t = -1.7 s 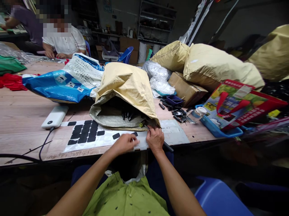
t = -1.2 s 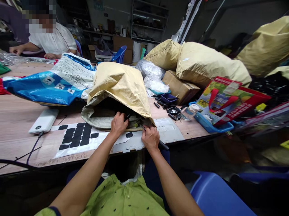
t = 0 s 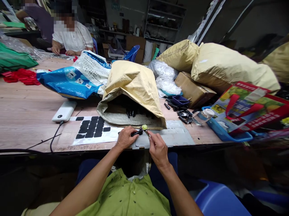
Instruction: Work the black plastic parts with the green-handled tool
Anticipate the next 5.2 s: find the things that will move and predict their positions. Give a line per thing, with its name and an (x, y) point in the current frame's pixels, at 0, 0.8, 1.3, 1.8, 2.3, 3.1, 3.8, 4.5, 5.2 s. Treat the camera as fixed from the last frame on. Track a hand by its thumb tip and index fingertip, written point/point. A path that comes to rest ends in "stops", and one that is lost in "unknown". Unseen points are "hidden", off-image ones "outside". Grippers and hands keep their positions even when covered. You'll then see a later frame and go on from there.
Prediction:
small hammer with yellow-green head: (150, 137) (154, 131) (153, 130) (153, 130) (154, 130) (153, 129) (154, 130) (150, 135) (156, 129)
black plastic tube part: hidden hidden hidden hidden hidden (130, 114) (138, 132) stops
left hand: (137, 134)/(138, 132) (138, 135)/(137, 131) (138, 135)/(137, 132) (139, 136)/(138, 133) (127, 165)/(128, 165) (129, 113)/(125, 112) (139, 133)/(138, 131) (139, 133)/(138, 131) (137, 135)/(138, 130)
right hand: (151, 138)/(147, 131) (155, 131)/(153, 127) (153, 131)/(152, 126) (152, 130)/(152, 126) (153, 130)/(152, 126) (153, 131)/(153, 126) (154, 130)/(152, 125) (151, 137)/(147, 129) (156, 129)/(154, 125)

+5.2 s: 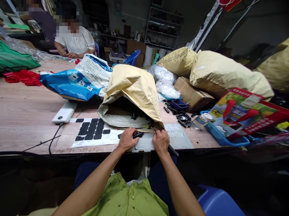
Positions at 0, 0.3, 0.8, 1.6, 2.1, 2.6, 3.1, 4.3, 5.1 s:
black plastic tube part: (138, 135) (138, 135) (141, 141) hidden hidden hidden hidden hidden hidden
black plastic tube part: hidden hidden hidden hidden (134, 116) (138, 136) (138, 135) (137, 135) (140, 166)
left hand: (137, 137)/(138, 133) (138, 137)/(138, 133) (140, 144)/(142, 141) (143, 135)/(141, 135) (135, 118)/(132, 117) (137, 138)/(137, 136) (137, 137)/(137, 135) (136, 138)/(137, 134) (138, 166)/(139, 164)

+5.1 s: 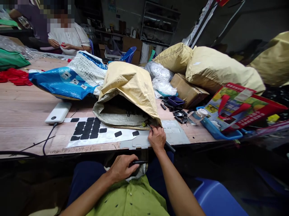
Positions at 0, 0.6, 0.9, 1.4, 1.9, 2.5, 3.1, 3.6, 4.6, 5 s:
small hammer with yellow-green head: (152, 130) (152, 129) (152, 130) (152, 129) (153, 129) (147, 137) (147, 134) (146, 135) (152, 130) (153, 130)
black plastic tube part: hidden hidden hidden (133, 128) (134, 134) (134, 133) (134, 133) (134, 133) (139, 150) hidden
left hand: (136, 163)/(137, 161) (140, 149)/(137, 152) (131, 111)/(127, 112) (134, 129)/(133, 127) (135, 134)/(135, 132) (136, 135)/(135, 133) (135, 135)/(135, 132) (135, 136)/(135, 131) (139, 153)/(141, 148) (124, 165)/(126, 162)
right hand: (151, 130)/(151, 125) (152, 130)/(151, 125) (151, 130)/(151, 125) (151, 130)/(151, 126) (152, 129)/(151, 125) (148, 137)/(145, 131) (148, 135)/(145, 130) (147, 135)/(144, 130) (152, 130)/(152, 126) (152, 130)/(152, 126)

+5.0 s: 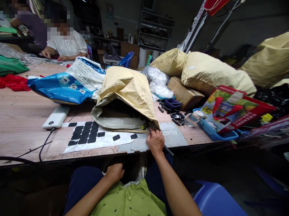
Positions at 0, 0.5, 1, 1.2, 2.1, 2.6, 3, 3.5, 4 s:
small hammer with yellow-green head: (151, 133) (151, 133) (151, 133) (151, 133) (147, 135) (142, 137) (140, 141) (150, 132) (150, 132)
black plastic tube part: hidden hidden (130, 115) (132, 127) (134, 136) stops
left hand: (123, 170)/(124, 167) (134, 120)/(133, 121) (132, 117)/(130, 117) (133, 129)/(131, 128) (133, 138)/(132, 135) (132, 139)/(132, 136) (132, 139)/(132, 136) (132, 139)/(132, 136) (134, 137)/(132, 136)
right hand: (150, 133)/(150, 128) (150, 133)/(150, 128) (150, 133)/(150, 128) (150, 133)/(150, 128) (148, 135)/(144, 130) (144, 137)/(140, 131) (142, 140)/(138, 134) (150, 131)/(148, 127) (149, 132)/(149, 128)

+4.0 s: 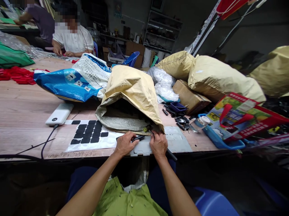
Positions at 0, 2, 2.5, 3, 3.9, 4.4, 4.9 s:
small hammer with yellow-green head: (154, 135) (154, 135) (153, 135) (154, 135) (154, 135) (154, 137) (148, 144)
right hand: (153, 135)/(153, 131) (154, 135)/(154, 131) (153, 135)/(153, 131) (153, 135)/(153, 131) (153, 135)/(153, 131) (155, 137)/(152, 134) (149, 144)/(146, 137)

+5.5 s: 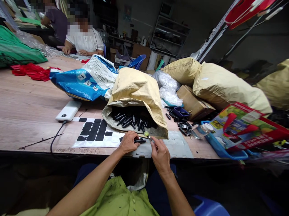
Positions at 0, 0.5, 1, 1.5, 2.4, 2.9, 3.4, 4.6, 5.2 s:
black plastic tube part: hidden hidden hidden hidden (140, 136) (140, 141) (139, 141) (141, 139) (143, 168)
left hand: (138, 143)/(139, 140) (139, 136)/(138, 141) (141, 141)/(139, 146) (123, 174)/(122, 173) (140, 138)/(138, 136) (140, 143)/(139, 140) (139, 143)/(139, 140) (140, 139)/(139, 140) (140, 165)/(140, 167)
right hand: (154, 142)/(151, 137) (157, 139)/(157, 135) (157, 139)/(157, 135) (157, 140)/(157, 135) (157, 140)/(157, 135) (159, 141)/(157, 135) (153, 147)/(149, 139) (156, 139)/(156, 135) (157, 139)/(156, 135)

